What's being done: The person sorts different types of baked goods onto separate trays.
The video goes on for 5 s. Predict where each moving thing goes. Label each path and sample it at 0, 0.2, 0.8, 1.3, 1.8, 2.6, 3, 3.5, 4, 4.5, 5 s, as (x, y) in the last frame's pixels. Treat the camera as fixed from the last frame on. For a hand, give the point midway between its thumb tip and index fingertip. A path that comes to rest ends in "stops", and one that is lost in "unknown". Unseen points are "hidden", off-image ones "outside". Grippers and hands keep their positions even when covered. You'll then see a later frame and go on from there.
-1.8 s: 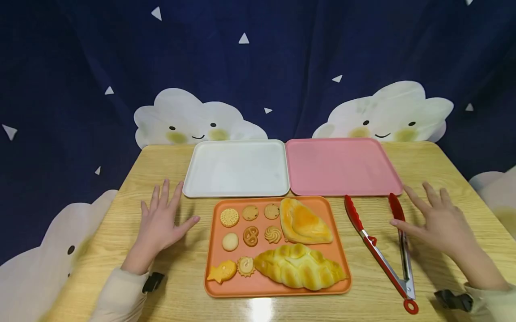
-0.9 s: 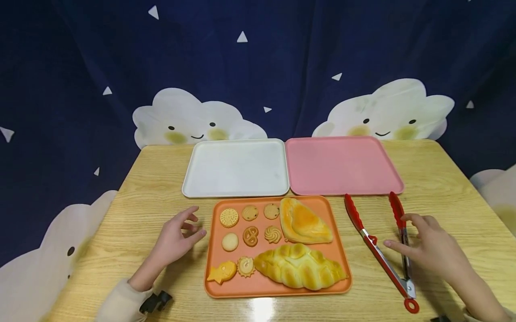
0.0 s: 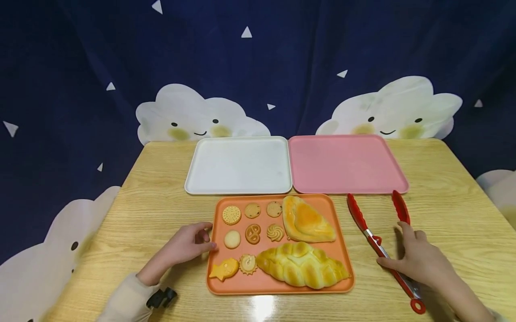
red and steel tongs: (391, 244) (397, 243) (403, 234) (402, 239) (392, 242) (367, 238) (358, 234) (356, 235) (359, 231) (349, 216) (337, 198)
triangular pastry: (307, 220) (307, 220) (307, 220) (307, 220) (307, 220) (307, 220) (307, 220) (305, 219) (306, 214) (301, 199) (290, 184)
right hand: (390, 241) (400, 239) (407, 239) (404, 241) (394, 246) (367, 236) (357, 231) (354, 236) (359, 233) (351, 218) (339, 202)

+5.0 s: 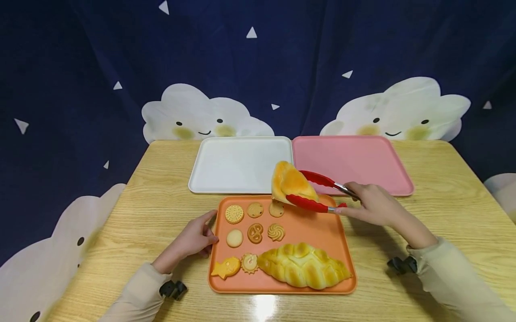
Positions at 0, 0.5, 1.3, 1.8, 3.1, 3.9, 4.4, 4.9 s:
red and steel tongs: (340, 199) (329, 184) (312, 167) (303, 161) (310, 167) (318, 181) (325, 194) (331, 210)
triangular pastry: (293, 184) (285, 170) (274, 154) (268, 150) (267, 156) stops
right hand: (342, 203) (333, 188) (311, 167) (301, 159) (309, 165) (318, 181) (323, 193) (331, 209)

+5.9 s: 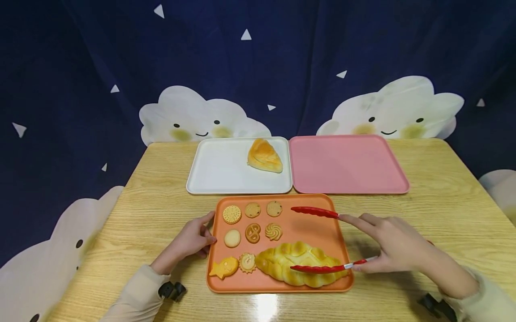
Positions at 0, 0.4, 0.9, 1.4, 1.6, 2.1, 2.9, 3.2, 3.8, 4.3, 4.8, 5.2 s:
red and steel tongs: (347, 242) (348, 256) (343, 258) (341, 260) (341, 261) (341, 263) (341, 262) (341, 260) (337, 247) (332, 234) (323, 218) (317, 206)
long braided bread: (301, 265) (301, 265) (301, 265) (301, 265) (301, 263) (301, 262) (300, 260) (300, 259) (296, 244) (291, 232) (284, 215) (277, 203)
right hand: (346, 242) (346, 256) (342, 259) (341, 262) (341, 264) (341, 264) (342, 262) (342, 261) (338, 248) (333, 235) (324, 219) (317, 209)

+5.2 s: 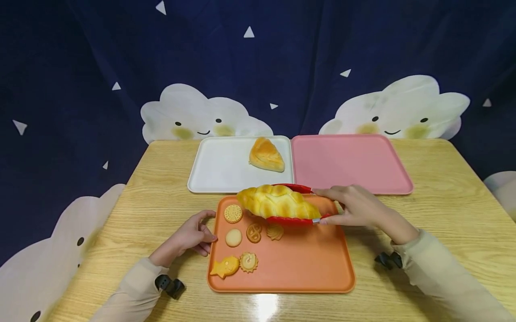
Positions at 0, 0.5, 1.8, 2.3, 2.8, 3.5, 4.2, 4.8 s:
red and steel tongs: (318, 207) (310, 198) (277, 171) (264, 171) (257, 173) (258, 172) (265, 172) (274, 180)
long braided bread: (278, 203) (271, 195) (244, 167) (233, 167) (229, 170) (234, 174) stops
right hand: (319, 209) (311, 199) (278, 171) (264, 170) (257, 171) (257, 171) (264, 171) (274, 180)

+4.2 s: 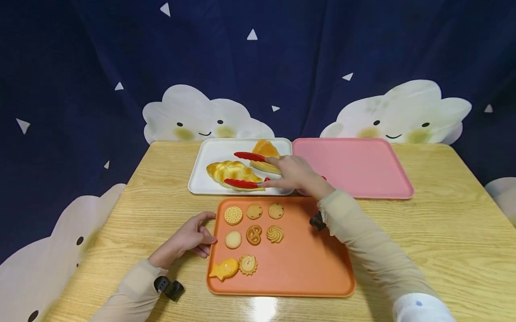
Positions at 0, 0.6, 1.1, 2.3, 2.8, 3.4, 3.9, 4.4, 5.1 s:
red and steel tongs: (266, 174) (276, 182) (286, 190) (310, 216) (316, 231) (317, 235) (319, 232) (322, 226) (331, 211)
swirl butter cookie: (275, 234) (275, 234) (275, 234) (275, 234) (275, 234) (275, 234) (276, 230) (278, 223) (288, 204)
right hand: (265, 172) (275, 182) (286, 191) (310, 218) (315, 233) (316, 238) (319, 233) (322, 228) (332, 213)

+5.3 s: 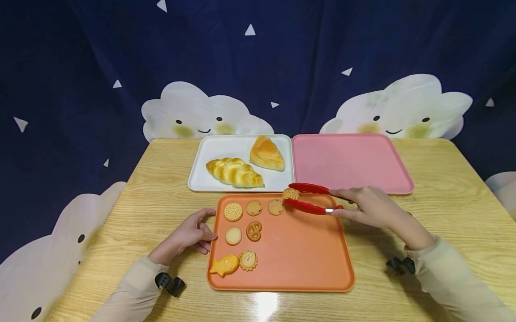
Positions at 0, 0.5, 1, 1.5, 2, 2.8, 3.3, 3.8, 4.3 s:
red and steel tongs: (333, 202) (337, 187) (338, 171) (337, 158) (334, 153) (328, 156) (329, 156) (331, 161) (331, 171)
swirl butter cookie: (290, 195) (296, 178) (305, 159) (307, 142) (308, 138) (305, 142) stops
right hand: (334, 204) (337, 190) (340, 172) (338, 158) (335, 153) (329, 157) (329, 157) (332, 161) (333, 170)

